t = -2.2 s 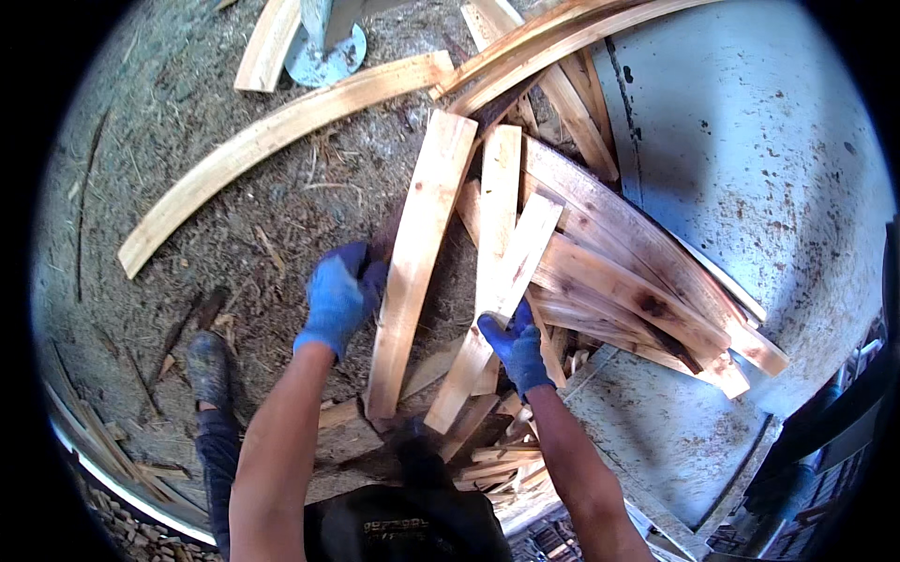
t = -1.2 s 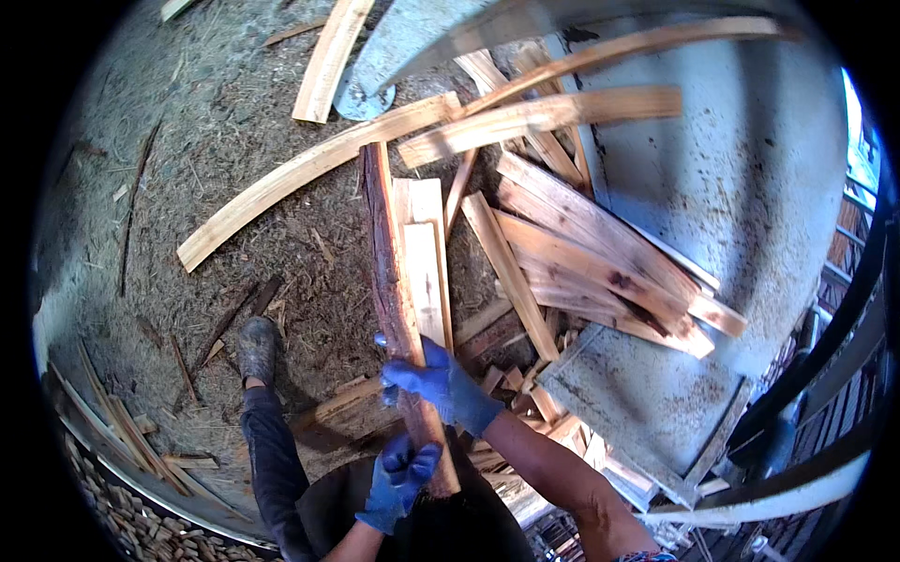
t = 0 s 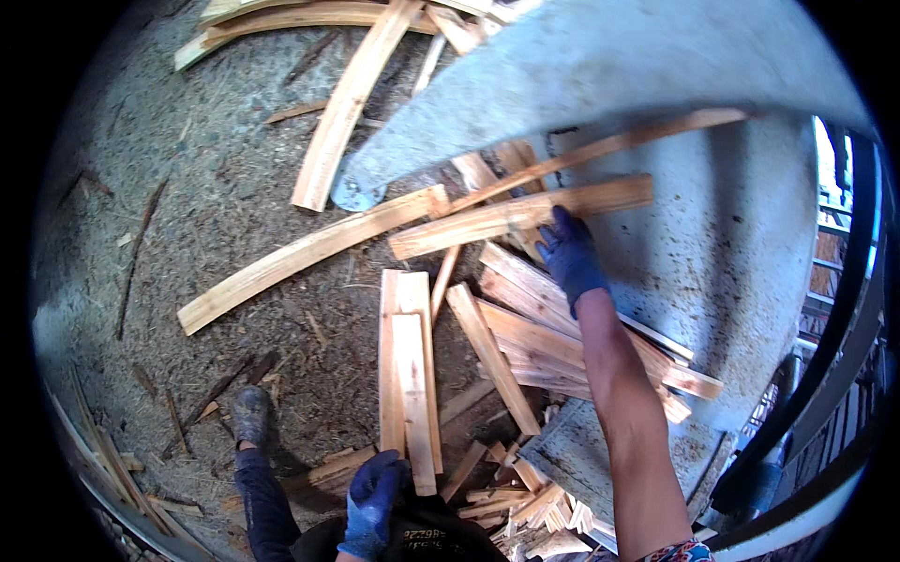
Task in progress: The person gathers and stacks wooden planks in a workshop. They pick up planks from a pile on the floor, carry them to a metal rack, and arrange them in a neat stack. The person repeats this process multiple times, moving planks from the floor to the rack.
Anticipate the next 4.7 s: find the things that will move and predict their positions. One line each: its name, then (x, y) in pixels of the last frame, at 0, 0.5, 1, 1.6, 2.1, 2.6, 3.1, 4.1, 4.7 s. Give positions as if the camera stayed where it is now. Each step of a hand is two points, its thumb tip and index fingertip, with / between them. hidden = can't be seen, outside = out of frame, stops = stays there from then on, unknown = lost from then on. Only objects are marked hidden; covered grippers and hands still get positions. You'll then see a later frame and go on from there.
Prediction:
thick grained plank: (523, 214) (561, 280) (337, 408) (314, 425) (308, 431) (297, 444) (304, 438) stops
long orange-brown knotted plank: (591, 150) (591, 150) (591, 150) (667, 279) (623, 234) stops
plank with large dark knot: (548, 341) (548, 341) (548, 341) (548, 341) (548, 341) (548, 341) (548, 341) (587, 298) hidden
left hand: (396, 471)/(396, 458) (400, 469)/(373, 439) (389, 465)/(375, 437) (377, 448)/(361, 432) (380, 465)/(371, 453) (359, 473)/(355, 461) (366, 467)/(355, 455) (375, 475)/(365, 459) (371, 473)/(368, 460)
right hand: (551, 222)/(556, 210) (585, 304)/(574, 299) (574, 173)/(580, 152) (658, 281)/(667, 252) (612, 253)/(619, 239) (552, 393)/(547, 384) (632, 389)/(625, 382) (655, 304)/(671, 290) (650, 350)/(669, 329)

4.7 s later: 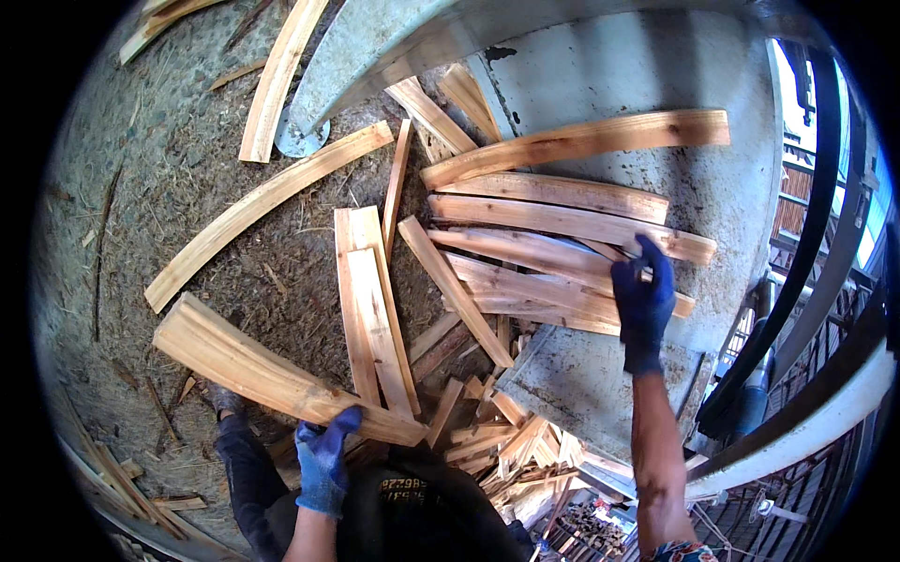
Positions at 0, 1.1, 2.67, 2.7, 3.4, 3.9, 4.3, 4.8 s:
short pale plank: (380, 334) (380, 334) (380, 334) (374, 327) (296, 421) (295, 396) stops
wide light plank: (352, 312) (352, 312) (352, 312) (352, 331) hidden hidden hidden hidden
pale yellowish plank: (374, 253) (374, 253) (374, 253) (357, 230) (241, 323) hidden hidden hidden
thick grained plank: (274, 379) (342, 430) (336, 322) (335, 327) (274, 435) (264, 407) stops
long light tan plank: (260, 201) (260, 201) (260, 201) (260, 201) (260, 201) (260, 201) (281, 189) (242, 362)
short tan plank: (454, 292) (430, 330) (400, 302) (393, 304) (310, 392) (317, 386) stops
narrow reddish plank: (395, 185) (395, 185) (395, 185) (395, 185) (395, 185) (389, 234) (382, 289) (351, 430)
left hand: (347, 414)/(344, 401) (373, 453)/(367, 446) (354, 359)/(347, 345) (360, 362)/(356, 351) (321, 462)/(311, 452) (261, 410)/(251, 403) (192, 293)/(175, 246) (191, 438)/(260, 452)
right hand: (620, 265)/(638, 243) (437, 366)/(431, 338) (409, 322)/(400, 318) (407, 323)/(398, 319) (328, 428)/(328, 410) (364, 301)/(402, 280) (374, 371)/(383, 345) (341, 472)/(347, 438)

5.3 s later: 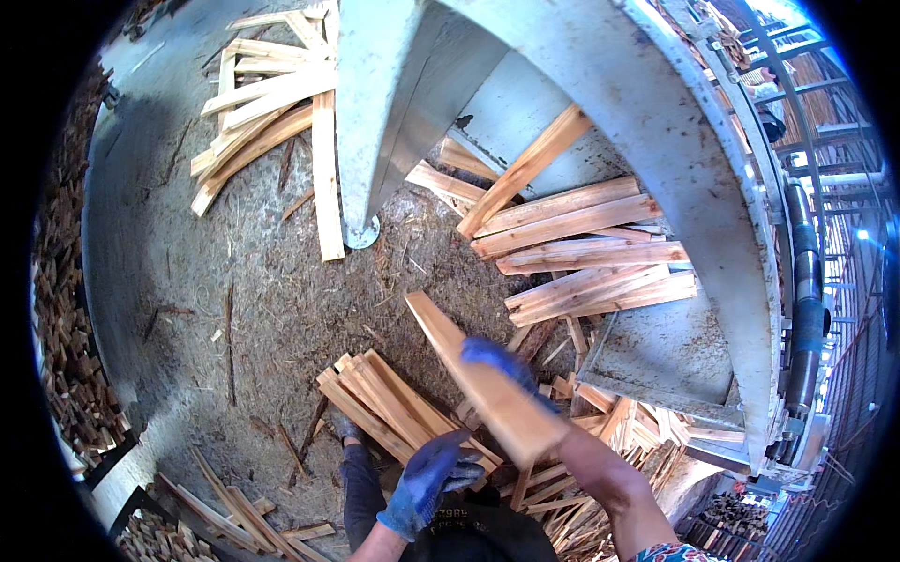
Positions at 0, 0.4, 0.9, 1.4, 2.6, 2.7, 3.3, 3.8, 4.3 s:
long light tan plank: (478, 377) (577, 224) (558, 167) (584, 197) (565, 175) stops
long pinkish plank: (570, 225) (570, 225) (570, 225) (570, 225) (592, 224) (594, 224) (617, 225) (616, 253) (571, 246)
thin dark bark strip: hidden hidden hidden hidden hidden hidden (522, 251) (522, 251) (564, 240)
left hand: (449, 450)/(459, 441) (401, 495)/(409, 491) (397, 506)/(407, 493) (407, 492)/(413, 490) (425, 486)/(432, 484) (429, 485)/(434, 481) (431, 481)/(436, 481) (440, 483)/(441, 478) (433, 478)/(440, 470)
right hand: (481, 369)/(466, 352) (575, 223)/(571, 223) (546, 174)/(546, 171) (597, 190)/(598, 188) (663, 198)/(668, 204) (669, 196)/(673, 204) (711, 211)/(709, 211) (701, 224)/(704, 223) (584, 241)/(582, 246)

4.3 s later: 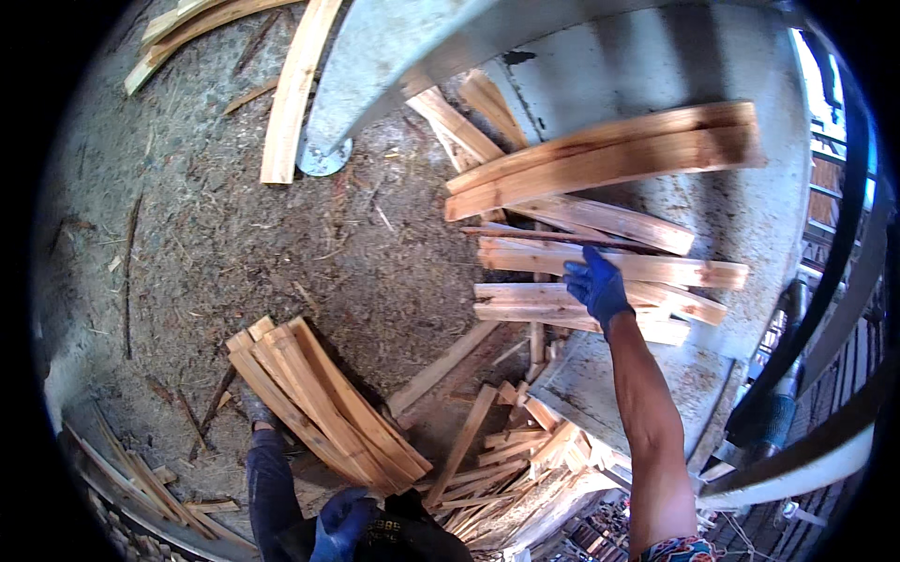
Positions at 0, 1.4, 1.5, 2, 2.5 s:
long light tan plank: (602, 167) (602, 167) (602, 167) (602, 167) (612, 216)
thin dark bark strip: (560, 236) (562, 252) (547, 273) hidden hidden
left hand: (365, 511)/(372, 499) (346, 503)/(351, 487) (349, 505)/(353, 487) (362, 496)/(368, 482) (349, 497)/(351, 481)
right hand: (590, 248)/(581, 251) (559, 240)/(545, 249) (548, 269)/(536, 276) (539, 359)/(546, 341) (610, 211)/(622, 194)

